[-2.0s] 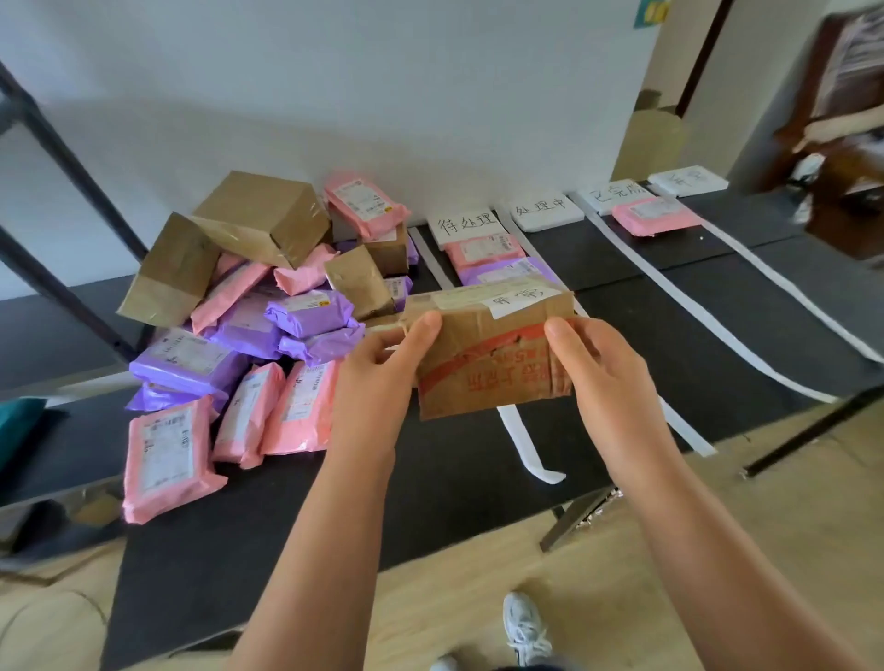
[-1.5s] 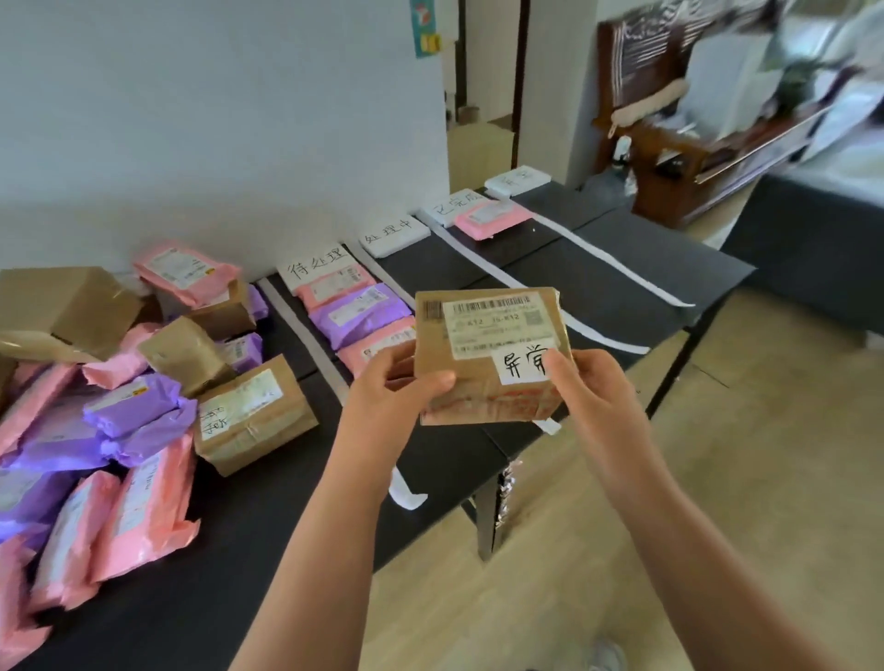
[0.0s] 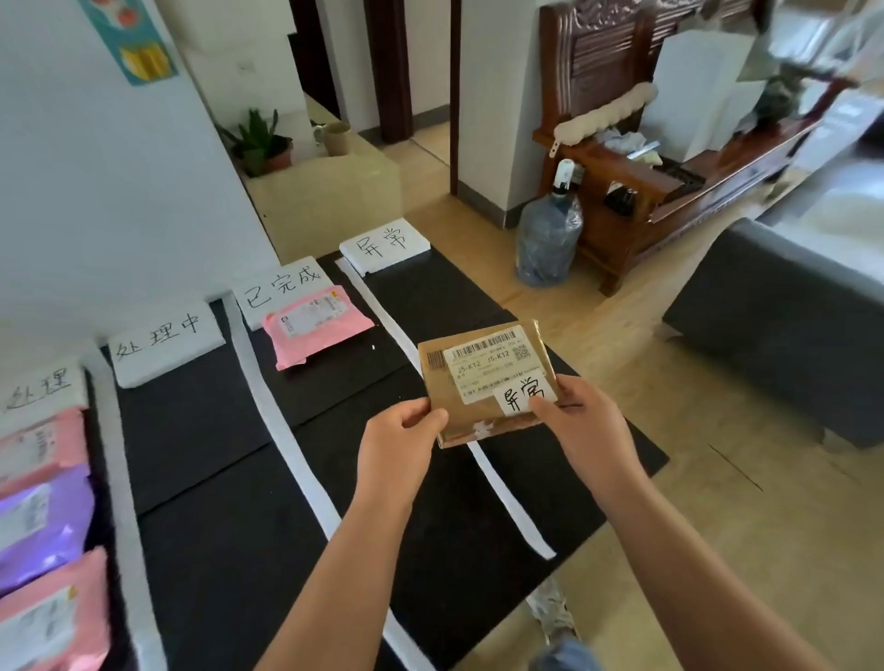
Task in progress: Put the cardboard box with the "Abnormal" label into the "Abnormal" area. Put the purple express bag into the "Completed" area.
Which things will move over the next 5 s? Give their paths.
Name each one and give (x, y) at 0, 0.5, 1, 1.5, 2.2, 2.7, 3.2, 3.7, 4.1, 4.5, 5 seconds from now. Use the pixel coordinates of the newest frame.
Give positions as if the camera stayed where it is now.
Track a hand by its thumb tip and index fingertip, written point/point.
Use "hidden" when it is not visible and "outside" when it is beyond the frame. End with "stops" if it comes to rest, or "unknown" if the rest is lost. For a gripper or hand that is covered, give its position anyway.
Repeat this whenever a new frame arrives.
cardboard box with "Abnormal" label and red print: (490, 382) (482, 284) (430, 261) (418, 254) (424, 262) (424, 262) hidden hidden hidden hidden hidden
left hand: (440, 409)/(433, 389) (474, 315)/(460, 302) (419, 273)/(416, 273) (413, 271)/(388, 272) (421, 308)/(387, 290) (236, 563)/(160, 554) outside outside outside outside outside
right hand: (532, 395)/(537, 379) (512, 282)/(515, 274) (460, 267)/(454, 259) (448, 262)/(444, 244) (438, 284)/(429, 258) (275, 505)/(228, 456) outside outside outside outside outside

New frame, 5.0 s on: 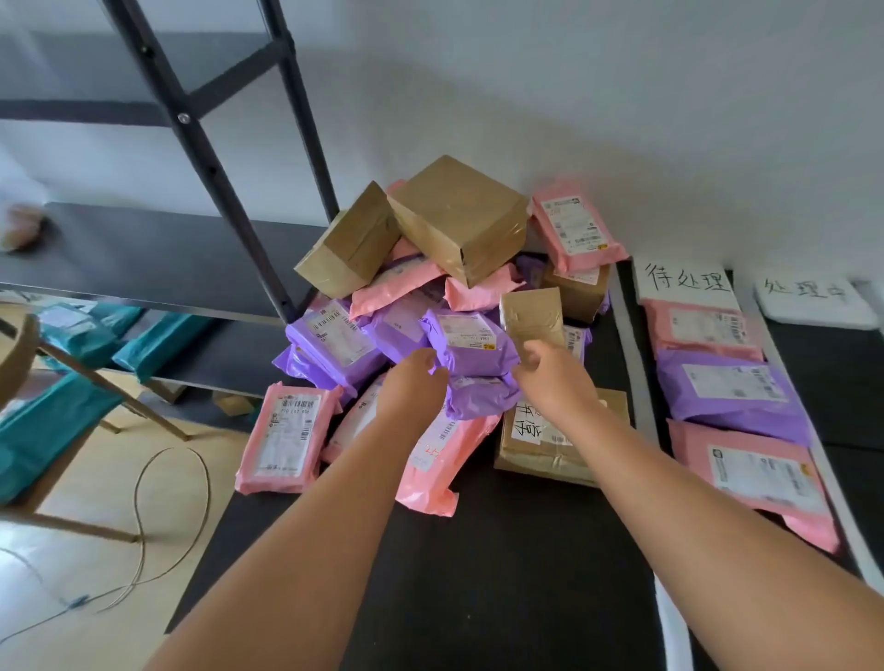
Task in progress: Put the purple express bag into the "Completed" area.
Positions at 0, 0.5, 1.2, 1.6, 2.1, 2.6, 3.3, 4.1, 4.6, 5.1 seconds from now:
purple express bag: (470, 340) (468, 339) (443, 307) (459, 246) (447, 215) (451, 354) (471, 204) (464, 169) (460, 227) (430, 186)
left hand: (436, 357)/(430, 344) (445, 344)/(448, 365) (401, 338)/(397, 340) (386, 311)/(380, 302) (366, 215)/(367, 200) (413, 271)/(428, 272) (417, 243)/(402, 211) (355, 217)/(358, 192) (370, 210)/(366, 220) (347, 166)/(348, 181)
right hand: (519, 364)/(519, 355) (504, 342)/(500, 345) (488, 309)/(487, 326) (510, 269)/(503, 267) (504, 261)/(499, 254) (472, 288)/(476, 244) (542, 242)/(538, 252) (488, 254)/(502, 244) (537, 184)/(529, 236) (490, 213)/(498, 269)

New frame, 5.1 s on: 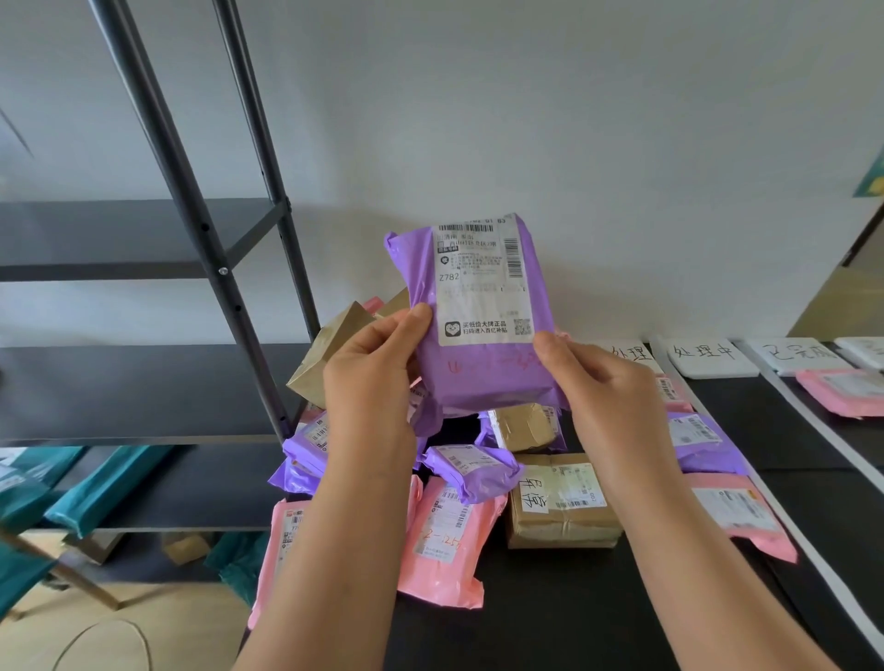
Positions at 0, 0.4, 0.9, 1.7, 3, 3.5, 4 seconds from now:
purple express bag: (478, 315) (485, 312) (521, 353) (849, 553) outside outside outside
left hand: (434, 310)/(437, 320) (436, 315)/(437, 318) (477, 363)/(473, 362) (836, 573)/(829, 567) outside outside outside
right hand: (540, 333)/(533, 366) (545, 340)/(551, 381) (567, 387)/(558, 391) outside outside outside outside

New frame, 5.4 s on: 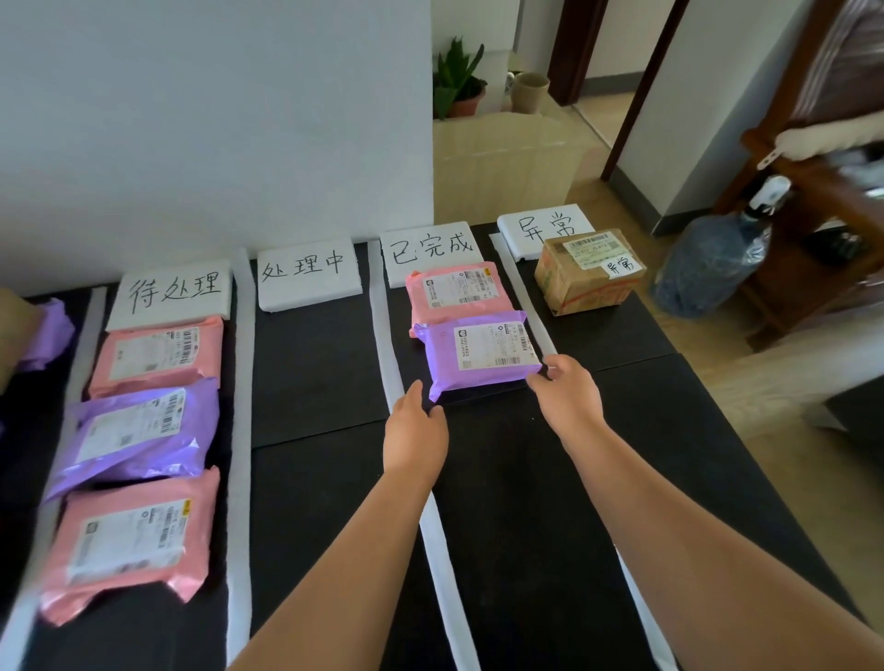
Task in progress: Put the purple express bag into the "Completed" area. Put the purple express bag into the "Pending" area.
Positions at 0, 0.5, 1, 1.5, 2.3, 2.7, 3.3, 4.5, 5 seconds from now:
left hand: (432, 403)/(412, 374) (388, 522)/(350, 468) outside outside outside outside outside outside outside
right hand: (530, 372)/(546, 352) (495, 469)/(507, 429) outside/(151, 656) outside outside outside outside outside outside

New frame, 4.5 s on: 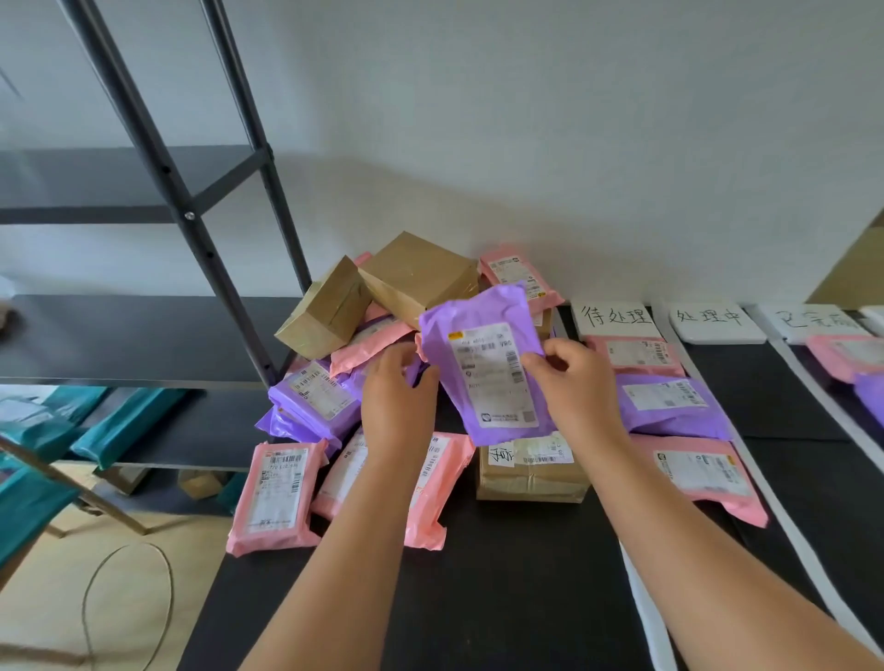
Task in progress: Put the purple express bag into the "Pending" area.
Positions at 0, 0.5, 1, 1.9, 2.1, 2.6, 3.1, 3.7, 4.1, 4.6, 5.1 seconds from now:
purple express bag: (486, 365) (521, 344) (529, 328) (543, 360) (543, 358) (527, 322) (549, 301) (576, 370) (619, 464) (690, 430) (670, 437)
left hand: (432, 364)/(419, 348) (471, 339)/(473, 343) (465, 308)/(464, 313) (490, 282)/(495, 299) (491, 280)/(493, 307) (460, 291)/(479, 309) (491, 318)/(489, 327) (513, 360)/(521, 353) (557, 446)/(555, 428) (677, 442)/(651, 444) (677, 435)/(662, 433)
right hand: (528, 353)/(542, 378) (568, 328)/(576, 357) (592, 301)/(594, 323) (614, 280)/(610, 318) (607, 282)/(598, 314) (588, 317)/(592, 347) (610, 308)/(612, 349) (622, 351)/(628, 372) (666, 472)/(669, 479) (774, 446)/(778, 446) (782, 436)/(814, 438)

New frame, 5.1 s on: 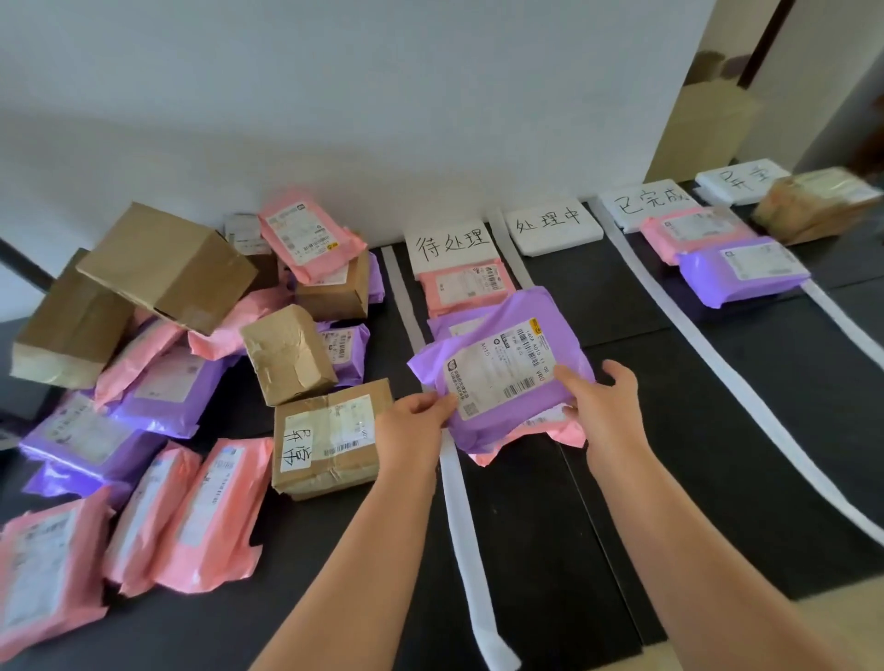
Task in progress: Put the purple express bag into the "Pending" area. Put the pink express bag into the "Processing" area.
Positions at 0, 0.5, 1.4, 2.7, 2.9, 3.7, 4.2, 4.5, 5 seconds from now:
purple express bag: (503, 368) (484, 314) (477, 300) (490, 274) stops
pink express bag: (48, 571) (48, 571) (48, 571) (48, 571) (48, 571) (54, 564) (6, 574) outside outside
left hand: (451, 395)/(443, 394) (427, 308)/(418, 307) (441, 293)/(434, 283) (203, 495)/(207, 466) (88, 537)/(104, 509) outside outside outside outside
right hand: (557, 367)/(597, 356) (531, 296)/(537, 290) (506, 288)/(522, 287) (280, 430)/(284, 412) (182, 475)/(184, 461) (55, 572)/(76, 569) (9, 585)/(5, 589) outside outside

